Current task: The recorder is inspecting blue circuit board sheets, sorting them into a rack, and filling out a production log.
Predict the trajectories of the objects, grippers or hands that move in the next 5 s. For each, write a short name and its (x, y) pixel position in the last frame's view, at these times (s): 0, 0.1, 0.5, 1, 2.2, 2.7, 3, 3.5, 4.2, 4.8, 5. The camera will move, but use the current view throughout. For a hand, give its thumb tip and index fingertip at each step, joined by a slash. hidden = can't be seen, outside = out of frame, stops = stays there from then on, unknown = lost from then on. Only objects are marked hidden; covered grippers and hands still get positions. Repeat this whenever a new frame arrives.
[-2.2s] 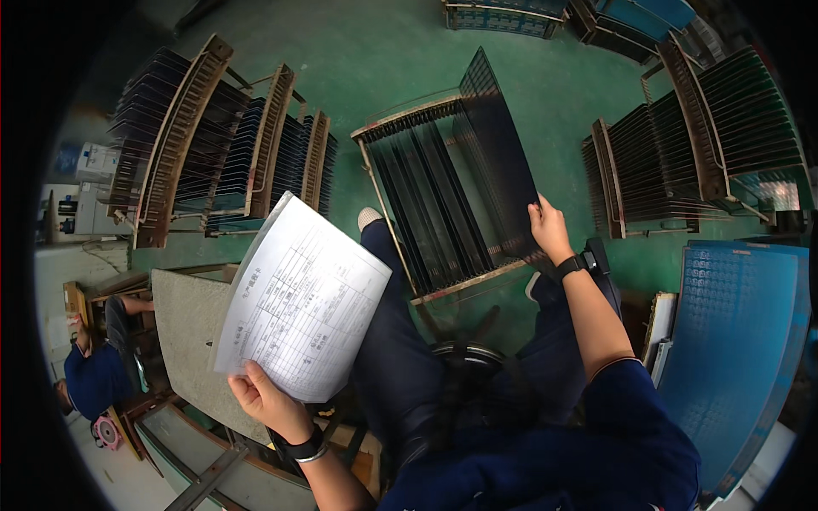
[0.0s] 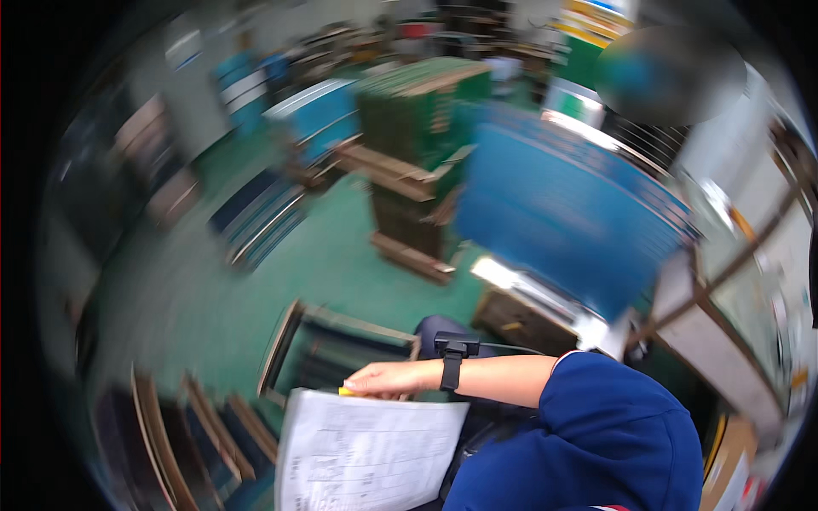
production log in clear plastic sleeve: (364, 454) (352, 441) (437, 349) (400, 391) (371, 458) (367, 461) stops
yellow and black pen: (346, 391) (371, 386) (434, 364) (496, 338) (346, 392) (367, 443) (363, 440) (373, 438) stops
left hand: outside (301, 506)/(294, 497) (376, 424)/(372, 409) (407, 454)/(396, 441) (424, 418)/(398, 430) unknown
right hand: (345, 388)/(348, 405) (361, 380)/(364, 401) (514, 344)/(503, 337) (489, 363)/(480, 343) (352, 392)/(353, 405) (375, 448)/(363, 456) (373, 460)/(372, 460) (388, 464)/(382, 461) (392, 464)/(387, 460) (387, 461)/(382, 456) (388, 461)/(384, 455)

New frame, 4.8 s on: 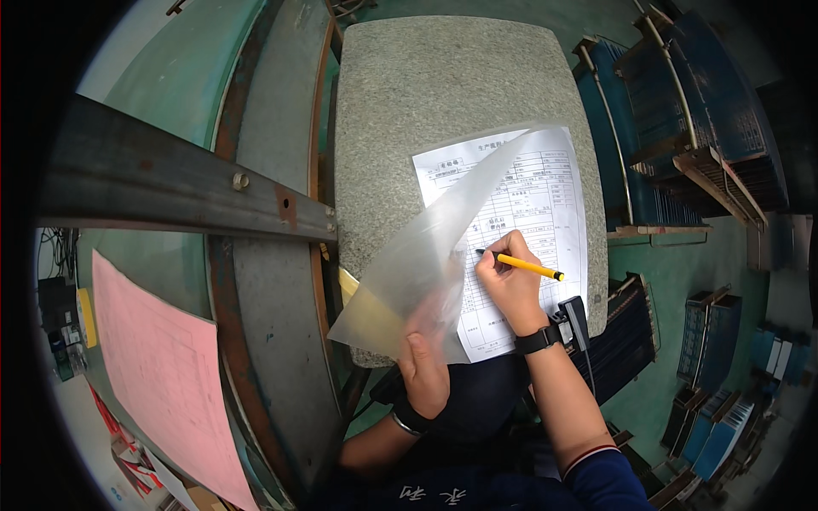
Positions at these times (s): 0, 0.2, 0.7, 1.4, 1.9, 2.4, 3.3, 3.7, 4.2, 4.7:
production log in clear plastic sleeve: (504, 230) (504, 230) (501, 232) (493, 222) (471, 193) (452, 169) stops
yellow and black pen: (521, 264) (522, 263) (533, 260) (522, 248) (514, 236) (703, 216) (746, 145) (735, 131) (722, 121) (712, 105)
right hand: (485, 255)/(495, 255) (485, 256)/(495, 258) (494, 252)/(505, 256) (487, 243)/(498, 247) (483, 234)/(494, 237) (708, 186)/(699, 177) (734, 125)/(740, 121) (722, 116)/(728, 109) (709, 107)/(712, 97) (696, 92)/(699, 82)

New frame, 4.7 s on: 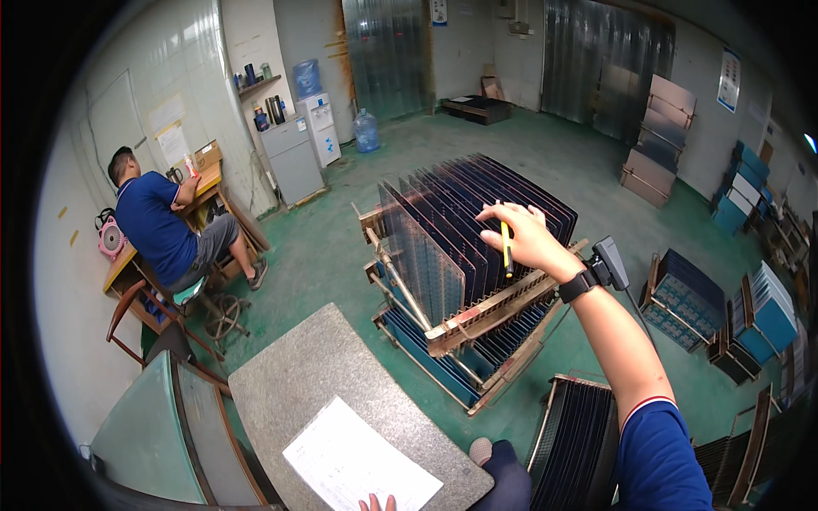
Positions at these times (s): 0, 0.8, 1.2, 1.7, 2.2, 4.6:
yellow and black pen: (506, 244) (503, 280) (425, 475) (376, 477) stops
left hand: outside/(391, 499) outside/(396, 498) outside/(392, 494) (406, 504)/(399, 486) (490, 501)/(502, 490) outside
right hand: (488, 240)/(485, 223) (477, 256)/(473, 238) (424, 465)/(408, 457) (488, 467)/(470, 451) (593, 506)/(594, 498) outside

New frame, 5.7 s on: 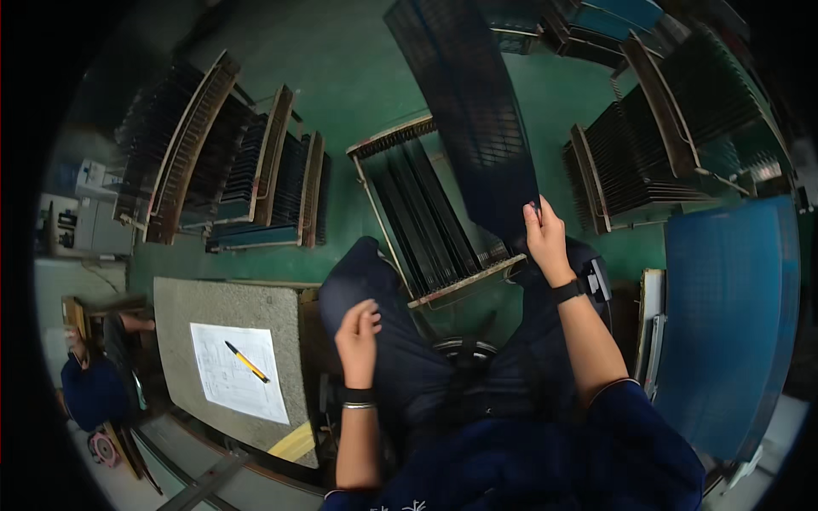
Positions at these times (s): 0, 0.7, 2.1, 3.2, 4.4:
blue circuit board sheet: (470, 115) (476, 164) hidden hidden hidden
blue circuit board sheet: hidden hidden (470, 166) (445, 253) (504, 256)
left hand: (367, 311)/(371, 301) (346, 311)/(349, 302) (350, 307)/(357, 295) (270, 366)/(265, 349) (331, 332)/(338, 317)
right hand: (524, 208)/(525, 197) (520, 207)/(518, 195) (552, 197)/(538, 197) (642, 233)/(639, 216) (605, 253)/(581, 221)

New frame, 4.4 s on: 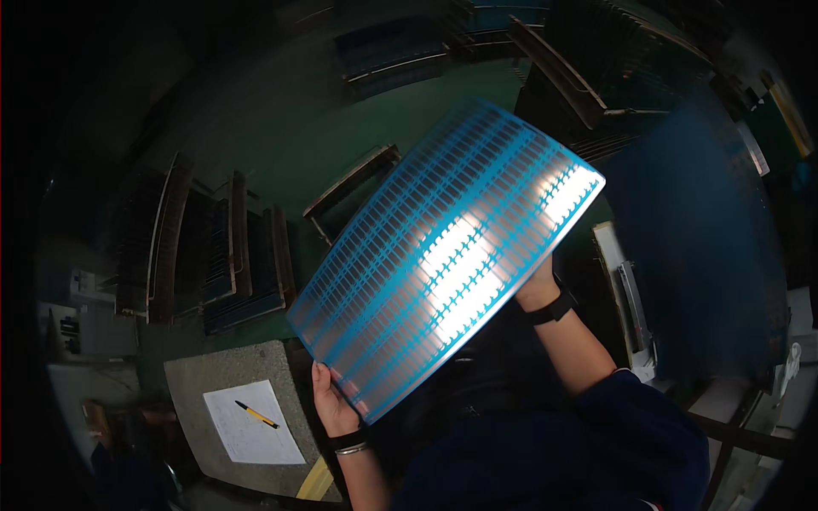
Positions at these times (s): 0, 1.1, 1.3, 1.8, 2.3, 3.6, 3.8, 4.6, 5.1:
blue circuit board sheet: (441, 255) (414, 196) (415, 195) (416, 197) (413, 198) hidden hidden hidden hidden
blue circuit board sheet: hidden hidden hidden hidden hidden (388, 183) (356, 189) (378, 259) (420, 293)
left hand: (320, 362)/(323, 349) outside outside outside (292, 353)/(298, 346) (306, 317)/(313, 304) (341, 317)/(341, 296) (278, 384)/(278, 375) (300, 376)/(285, 362)
right hand: (530, 221)/(502, 203) (457, 224)/(456, 213) (459, 222)/(459, 211) (457, 221)/(457, 209) (455, 222)/(453, 209) (453, 194)/(444, 192) (421, 247)/(410, 237) (556, 181)/(542, 165) (578, 170)/(538, 159)

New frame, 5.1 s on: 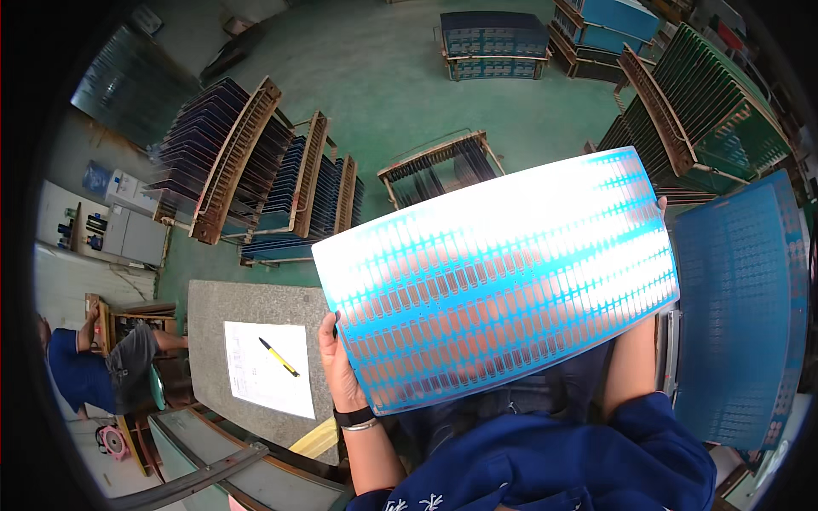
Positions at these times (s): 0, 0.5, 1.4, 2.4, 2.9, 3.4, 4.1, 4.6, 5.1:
production log in clear plastic sleeve: (268, 368) (268, 368) (265, 359) (250, 349) (229, 331) (222, 322) stops
yellow and black pen: (279, 356) (279, 356) (276, 347) (244, 385) (217, 383) (221, 375) (226, 363) stops
blue circuit board sheet: (498, 281) (500, 269) (552, 158) (592, 168) (584, 170) (561, 150) (498, 192) (487, 197) (483, 203)
left hand: (346, 332)/(334, 314) (353, 320)/(349, 297) (294, 348)/(282, 354) (265, 372)/(256, 394) (237, 372)/(225, 382) (233, 355)/(216, 352) (392, 306)/(396, 293) (393, 307)/(398, 296) (399, 311)/(405, 299)
right hand: (662, 209)/(630, 187) (659, 210)/(624, 182) (586, 214)/(582, 203) (612, 219)/(609, 212) (608, 213)/(599, 205) (579, 199)/(576, 198) (529, 223)/(531, 213) (512, 216)/(514, 208) (477, 254)/(479, 249)

